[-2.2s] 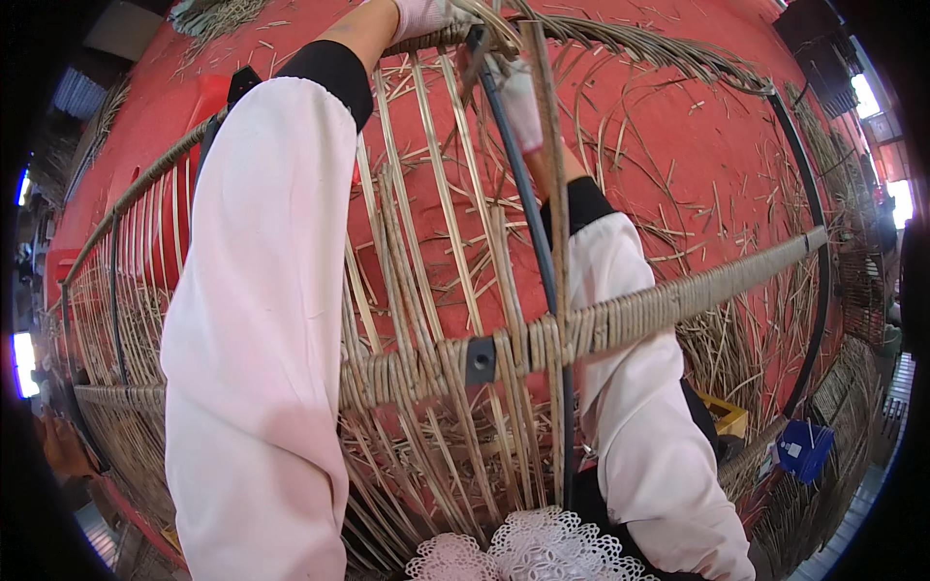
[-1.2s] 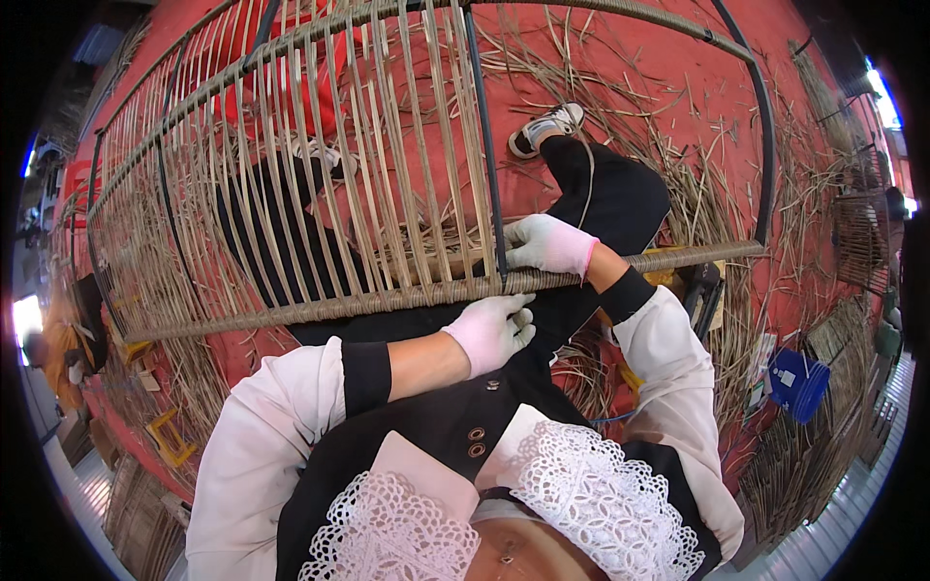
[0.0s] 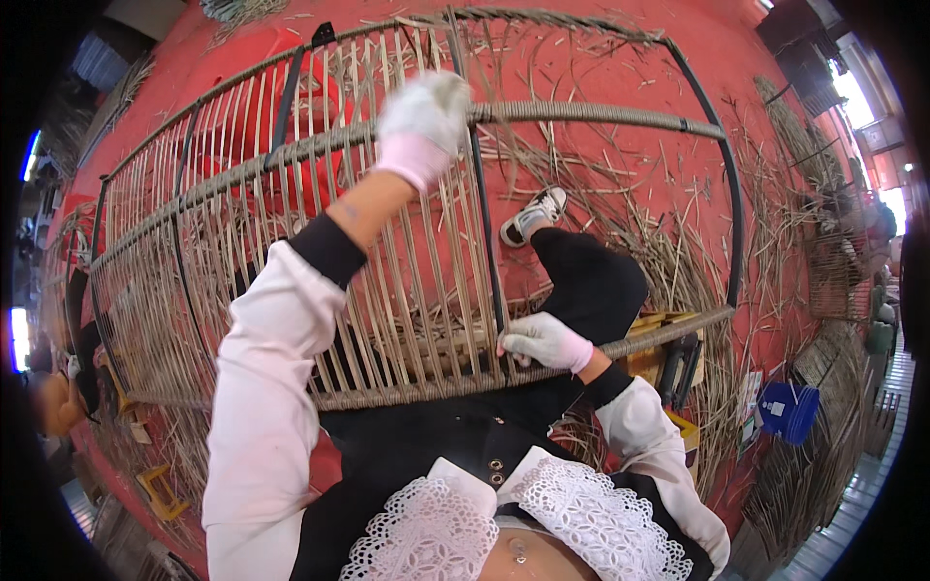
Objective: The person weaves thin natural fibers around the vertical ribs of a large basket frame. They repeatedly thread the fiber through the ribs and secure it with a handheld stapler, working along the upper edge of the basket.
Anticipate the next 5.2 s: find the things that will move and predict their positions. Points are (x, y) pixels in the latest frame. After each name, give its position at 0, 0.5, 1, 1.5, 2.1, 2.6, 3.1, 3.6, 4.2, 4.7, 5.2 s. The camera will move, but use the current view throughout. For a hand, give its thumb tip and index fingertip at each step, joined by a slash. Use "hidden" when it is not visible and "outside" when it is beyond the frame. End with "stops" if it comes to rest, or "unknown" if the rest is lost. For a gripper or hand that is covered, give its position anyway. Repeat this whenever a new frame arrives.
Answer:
black pneumatic staple gun: (679, 366) (679, 366) (679, 366) (679, 366) (679, 366) (681, 362) (692, 202) (544, 88) (771, 341) (677, 356) hidden
thin tan fiber strand: (482, 218) (492, 146) (487, 164) (491, 155) (493, 163) (488, 178) (492, 174) (495, 174) (482, 167) (476, 152) (476, 152)
left hand: (467, 86)/(458, 90) (432, 102)/(420, 116) (484, 126)/(475, 99) (480, 119)/(475, 106) (485, 115)/(498, 104) (491, 99)/(483, 98) (496, 97)/(486, 102) (495, 103)/(485, 111) (472, 89)/(465, 93) (438, 56)/(427, 52) (431, 14)/(424, 10)
right hand: (503, 340)/(500, 354) (475, 90)/(488, 87) (473, 90)/(480, 96) (516, 82)/(509, 82) (529, 149)/(520, 155) (663, 366)/(676, 361) (694, 227)/(693, 230) (558, 108)/(579, 125) (764, 342)/(762, 350) (688, 349)/(713, 340) (477, 139)/(469, 126)

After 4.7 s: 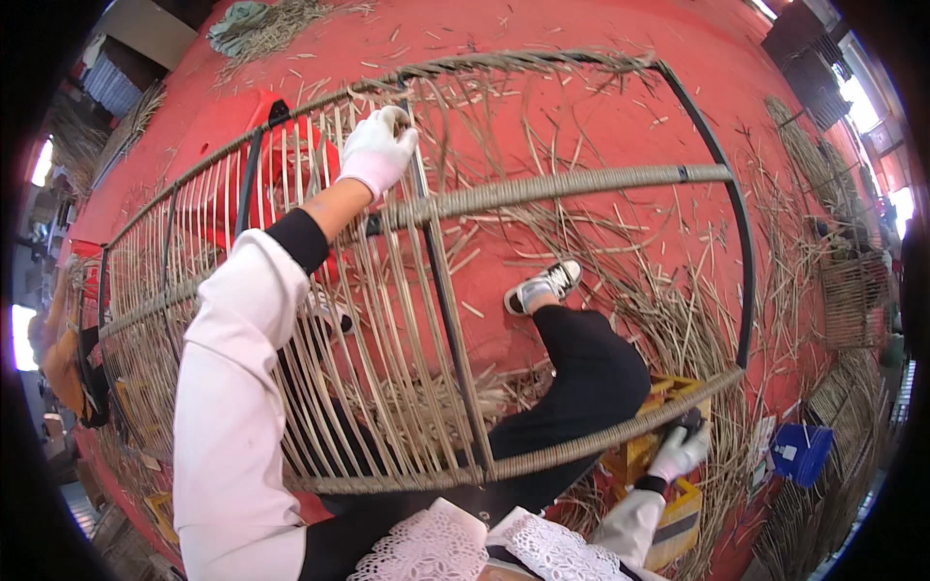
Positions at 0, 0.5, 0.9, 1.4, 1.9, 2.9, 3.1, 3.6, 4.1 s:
thin tan fiber strand: hidden (413, 74) (401, 40) (411, 60) (429, 87) (422, 75) (422, 63) (471, 89) (461, 216)
left hand: (412, 132)/(401, 125) (407, 75)/(401, 68) (407, 70)/(408, 69) (412, 82)/(414, 70) (410, 72)/(411, 67) (419, 73)/(414, 73) (419, 82)/(426, 67) (415, 71)/(429, 66) (378, 102)/(394, 86)
right hand: (689, 427)/(715, 419) (458, 228)/(450, 213) (410, 100)/(406, 83) (417, 81)/(411, 83) (432, 111)/(430, 109) (455, 124)/(448, 119) (430, 84)/(416, 96) (428, 85)/(427, 80) (485, 304)/(484, 302)

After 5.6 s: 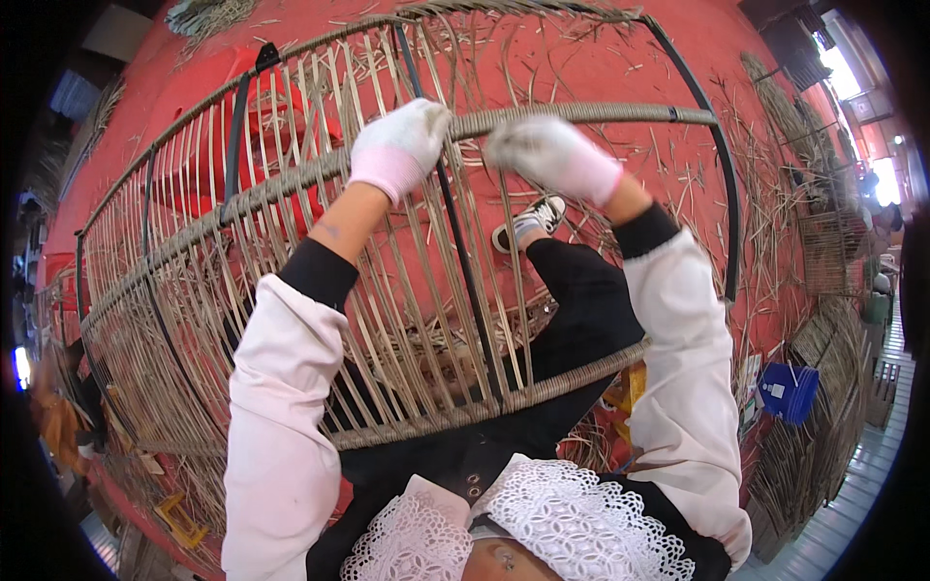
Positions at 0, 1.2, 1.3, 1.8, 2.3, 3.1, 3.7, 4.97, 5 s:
black pneumatic staple gun: hidden (692, 352) (699, 361) (717, 385) (538, 110) (765, 403) (651, 311) (571, 331) (573, 331)
thin tan fiber strand: (507, 211) (481, 185) (477, 183) (475, 194) (489, 188) (478, 194) (455, 187) stops
left hand: (446, 115)/(438, 121) (475, 124)/(479, 117) (479, 110)/(469, 111) (474, 102)/(458, 104) (483, 108)/(470, 119) (476, 101)/(463, 102) (463, 86)/(449, 85) (466, 92)/(449, 91) (465, 93)/(448, 92)
right hand: (495, 153)/(492, 157) (634, 206)/(618, 191) (732, 295)/(729, 280) (711, 393)/(710, 393) (576, 143)/(587, 154) (784, 416)/(769, 416) (635, 294)/(614, 297) (555, 326)/(550, 360) (555, 328)/(547, 362)

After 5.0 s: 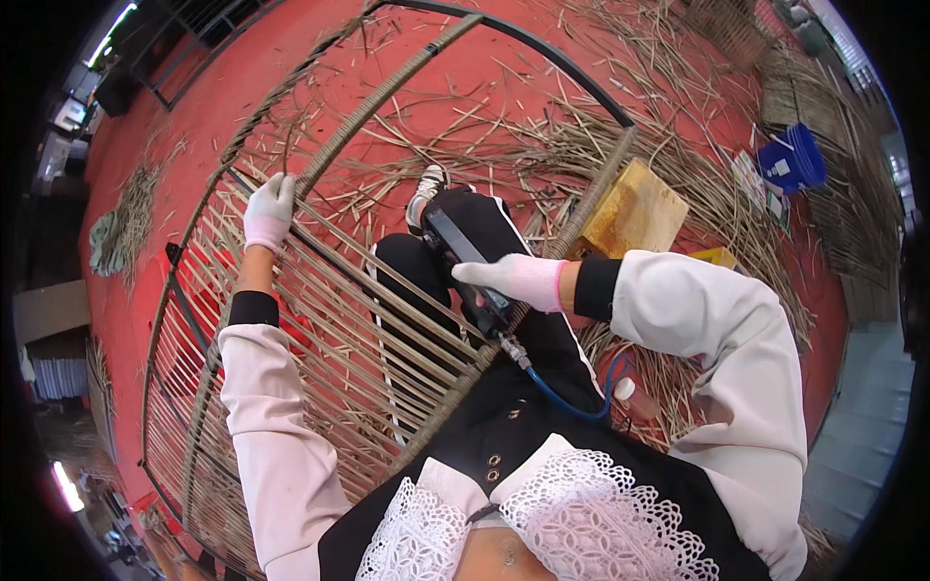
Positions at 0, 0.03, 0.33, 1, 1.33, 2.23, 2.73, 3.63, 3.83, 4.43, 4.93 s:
black pneumatic staple gun: (468, 269) (468, 268) (476, 280) (475, 291) (475, 291) (475, 291) (475, 291) (454, 283) (455, 282) (456, 273) (311, 166)
thin tan fiber strand: (341, 237) (343, 237) (335, 244) (278, 276) (265, 277) (344, 243) (352, 239) (349, 239) (349, 238) (350, 231) (362, 226)
left hand: (289, 175)/(285, 181) (290, 176)/(286, 182) (284, 179)/(278, 177) (238, 194)/(239, 197) (228, 202)/(228, 197) (288, 182)/(284, 188) (290, 177)/(287, 178) (293, 178)/(290, 180) (292, 177)/(290, 180) (298, 179)/(297, 182) (302, 176)/(308, 180)
right hand: (453, 275)/(485, 303) (454, 276)/(482, 306) (478, 330)/(495, 320) (626, 286)/(631, 274) (630, 268)/(631, 268) (439, 229)/(443, 212) (591, 395)/(574, 361) (499, 338)/(484, 258) (499, 329)/(493, 253) (463, 308)/(462, 313) (370, 178)/(368, 160)

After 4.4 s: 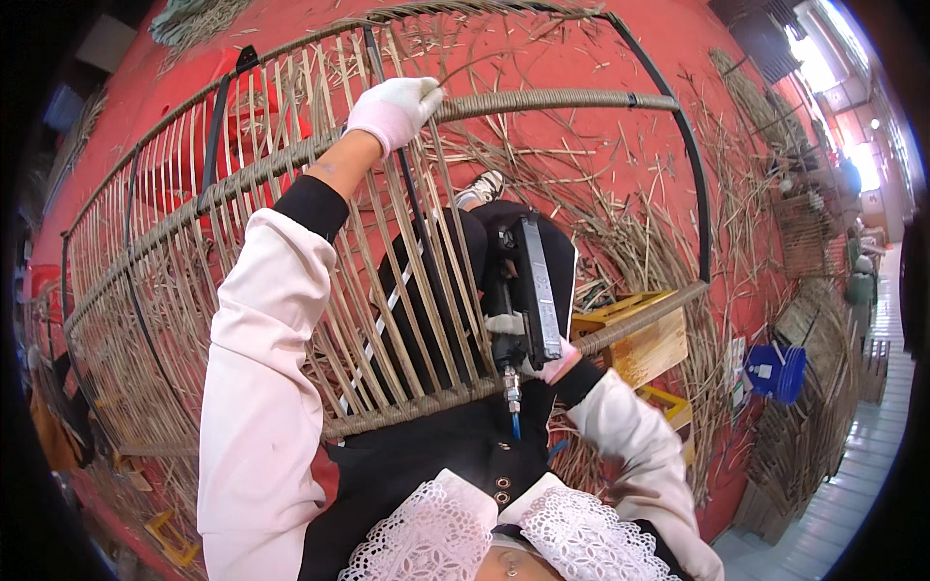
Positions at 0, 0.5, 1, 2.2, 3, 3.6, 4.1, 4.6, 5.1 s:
large metal basket frame with woven ribs: (341, 182) (341, 182) (341, 182) (341, 182) (283, 228) (265, 213) (288, 200) stops
black pneumatic staple gun: (520, 290) (563, 116) (498, 97) (657, 344) stops
thin tan fiber strand: (445, 177) (462, 182) (469, 184) (408, 186) stops
left hand: (442, 93)/(431, 94) (447, 93)/(442, 101) (445, 96)/(435, 107) (429, 260)/(434, 219) (216, 408)/(235, 382) (211, 402)/(230, 391) (325, 82)/(331, 74) (367, 28)/(366, 22) (360, 32)/(365, 21)
right hand: (499, 323)/(492, 326) (570, 168)/(571, 149) (509, 118)/(528, 129) (664, 333)/(687, 330) (658, 278)/(651, 282) (650, 287)/(637, 294) (668, 284)/(708, 286) (401, 162)/(396, 142) (374, 34)/(367, 39)

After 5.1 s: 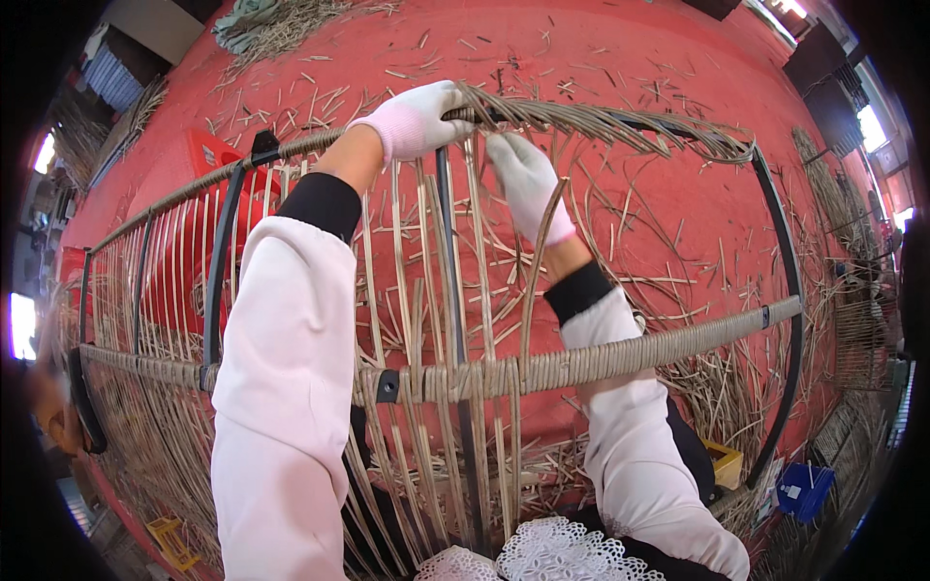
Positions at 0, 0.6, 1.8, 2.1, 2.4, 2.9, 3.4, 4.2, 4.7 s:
thin tan fiber strand: (477, 107) (486, 115) (494, 102) (531, 135) (536, 286) (516, 512) (517, 525) (528, 579) (538, 434)
left hand: (466, 128)/(474, 106) (457, 99)/(459, 92) (482, 115)/(484, 102) (480, 101)/(491, 102) (430, 133)/(425, 117) outside (527, 563)/(534, 561) (516, 384)/(509, 349) (527, 379)/(518, 339)
right hand: (490, 142)/(477, 144) (477, 145)/(469, 133) (506, 147)/(493, 147) (495, 125)/(490, 121) (546, 373)/(547, 371) (523, 539)/(524, 535) (524, 555)/(532, 546) (530, 539)/(531, 539) (529, 302)/(529, 290)

